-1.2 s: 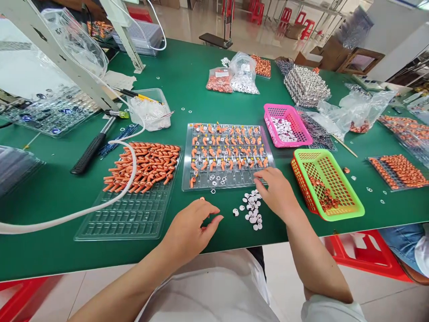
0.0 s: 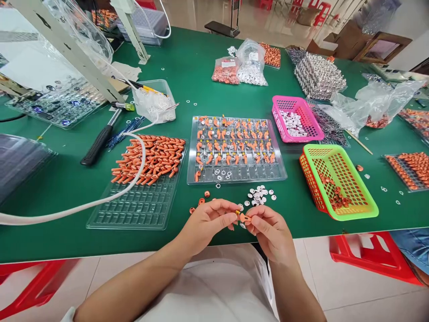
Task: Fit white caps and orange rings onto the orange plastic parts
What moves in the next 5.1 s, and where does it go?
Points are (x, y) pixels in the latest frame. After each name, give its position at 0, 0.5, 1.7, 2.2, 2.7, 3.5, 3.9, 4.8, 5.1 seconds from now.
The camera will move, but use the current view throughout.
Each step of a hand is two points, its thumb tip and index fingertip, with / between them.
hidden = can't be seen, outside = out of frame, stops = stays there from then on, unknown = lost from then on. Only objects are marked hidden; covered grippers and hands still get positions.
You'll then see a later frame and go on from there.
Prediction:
orange plastic earphone part: (244, 218) (245, 215) (251, 229) (247, 222) (247, 222) (243, 228) (241, 231) (263, 243) (263, 243)
left hand: (238, 215)/(241, 211) (241, 219)/(242, 219) (239, 226)/(241, 223) (239, 221)/(236, 216) (232, 221)/(236, 221) (228, 224)/(229, 232) (231, 227)/(228, 237) (241, 184)/(245, 189) (250, 195)/(246, 199)
right hand: (253, 217)/(249, 217) (255, 217)/(250, 215) (243, 235)/(241, 215) (241, 223)/(243, 222) (242, 222)/(244, 225) (241, 229)/(243, 233) (237, 233)/(240, 236) (257, 247)/(260, 250) (259, 245)/(261, 248)

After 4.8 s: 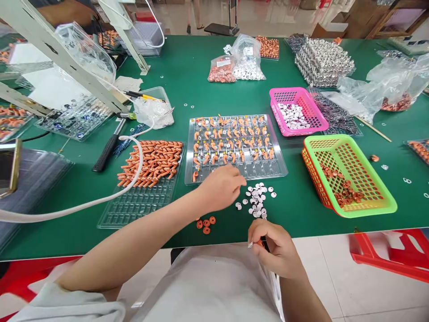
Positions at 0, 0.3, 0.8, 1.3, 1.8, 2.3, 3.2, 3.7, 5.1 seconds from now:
orange plastic earphone part: (258, 242) (259, 242) (261, 239) (256, 222) (245, 231) (244, 228) (235, 218) hidden (232, 220)
white round cap: hidden hidden hidden (231, 197) (232, 209) (230, 213) (231, 217) stops
left hand: (237, 183)/(242, 187) (247, 193)/(244, 197) (241, 193)/(241, 197) (227, 200)/(230, 202) (228, 213)/(235, 206) (228, 215)/(235, 212) (228, 218)/(237, 216) (226, 223)/(237, 219) (227, 219)/(230, 220)
right hand: (252, 246)/(255, 250) (255, 245)/(257, 247) (257, 240)/(259, 244) (253, 222)/(254, 227) (241, 230)/(241, 235) (240, 227)/(239, 230) (236, 219)/(238, 223) (235, 221)/(240, 225) (236, 222)/(233, 218)

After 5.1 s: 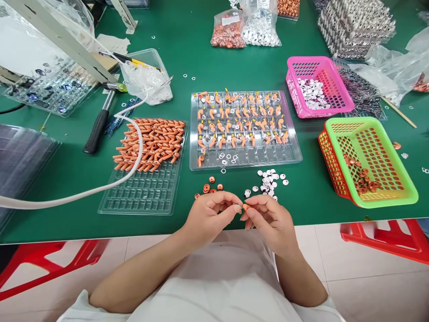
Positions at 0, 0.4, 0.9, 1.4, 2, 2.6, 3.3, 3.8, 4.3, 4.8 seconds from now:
orange plastic earphone part: (245, 208) (247, 209) (246, 213) (243, 217) (248, 213) (244, 219) stops
white round cap: (241, 208) (243, 207) (241, 213) (239, 214) (237, 215) (236, 216) (239, 215) (237, 217) (240, 217) (242, 214)
left hand: (241, 208)/(243, 209) (244, 205)/(247, 207) (242, 208)/(244, 209) (240, 212)/(240, 212) (240, 214)/(245, 212) (230, 215)/(236, 217) (208, 183)/(211, 185) (235, 196)/(239, 195) (237, 207)/(241, 199) (235, 207)/(241, 202)
right hand: (249, 211)/(246, 206) (252, 205)/(247, 204) (251, 209)/(247, 208) (247, 212)/(243, 214) (243, 219)/(241, 210) (241, 218)/(239, 222) (246, 217)/(244, 222) (244, 223)/(238, 222) (247, 222)/(242, 223) (249, 218)/(247, 220)

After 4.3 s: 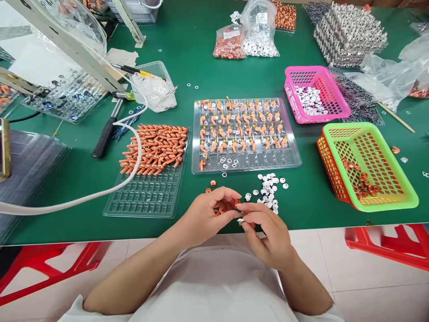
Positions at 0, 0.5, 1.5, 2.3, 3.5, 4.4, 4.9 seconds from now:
orange plastic earphone part: (248, 224) (247, 221) (246, 214) (244, 214) (238, 212) (248, 211) (247, 210)
white round cap: (241, 220) (242, 217) (243, 211) (241, 210) hidden hidden hidden
orange ring: (237, 203) (238, 207) (241, 210) (239, 209) hidden (242, 212) (240, 211)
left hand: (237, 210)/(241, 202) (236, 210)/(242, 206) (239, 211)/(250, 209) (239, 212)/(245, 208) (238, 212)/(241, 206) (240, 215)/(242, 215) (235, 212)/(239, 216)
right hand: (247, 225)/(243, 226) (249, 221)/(247, 223) (247, 210)/(250, 216) (244, 211)/(248, 217) (243, 211)/(245, 215) (248, 211)/(247, 211) (246, 211)/(245, 211)

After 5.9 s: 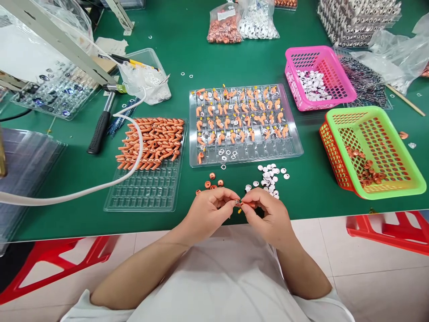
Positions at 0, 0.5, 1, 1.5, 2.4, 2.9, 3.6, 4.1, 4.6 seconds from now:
orange plastic earphone part: (247, 205) (249, 205) (244, 210) (246, 204) (251, 203) (248, 216) (247, 202) (247, 196) (246, 197)
orange ring: (239, 203) (242, 204) (241, 210) (243, 201) (248, 203) (247, 216) (247, 199) (247, 194) (246, 195)
left hand: (236, 203)/(240, 204) (241, 207)/(248, 202) (241, 212)/(246, 209) (242, 204)/(244, 201) (245, 204)/(245, 204) (250, 220)/(246, 213) (246, 198)/(253, 191) (246, 197)/(249, 194) (247, 198)/(252, 188)
right hand: (245, 206)/(244, 207) (248, 205)/(249, 210) (246, 209)/(243, 216) (247, 205)/(243, 204) (257, 202)/(253, 201) (250, 211)/(250, 210) (250, 211)/(254, 212) (247, 206)/(249, 207) (249, 205)/(251, 208)

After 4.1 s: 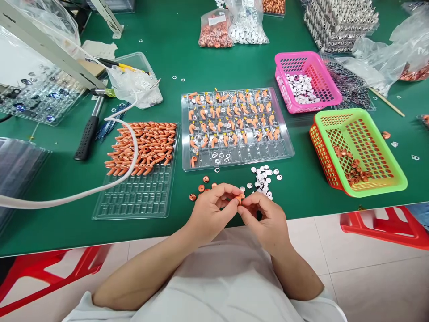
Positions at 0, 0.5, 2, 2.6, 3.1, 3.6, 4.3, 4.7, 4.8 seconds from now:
left hand: (239, 200)/(242, 197) (240, 201)/(245, 190) (236, 208)/(241, 213) (233, 198)/(240, 197) (236, 206)/(241, 198) (238, 204)/(243, 198) (239, 199)/(242, 192) (239, 200)/(240, 195) (239, 203)/(240, 198)
right hand: (241, 208)/(242, 210) (242, 207)/(244, 210) (245, 208)/(240, 202) (250, 201)/(252, 201) (249, 204)/(250, 204) (246, 206)/(247, 201) (245, 202)/(242, 202) (250, 210)/(237, 204) (253, 209)/(235, 205)

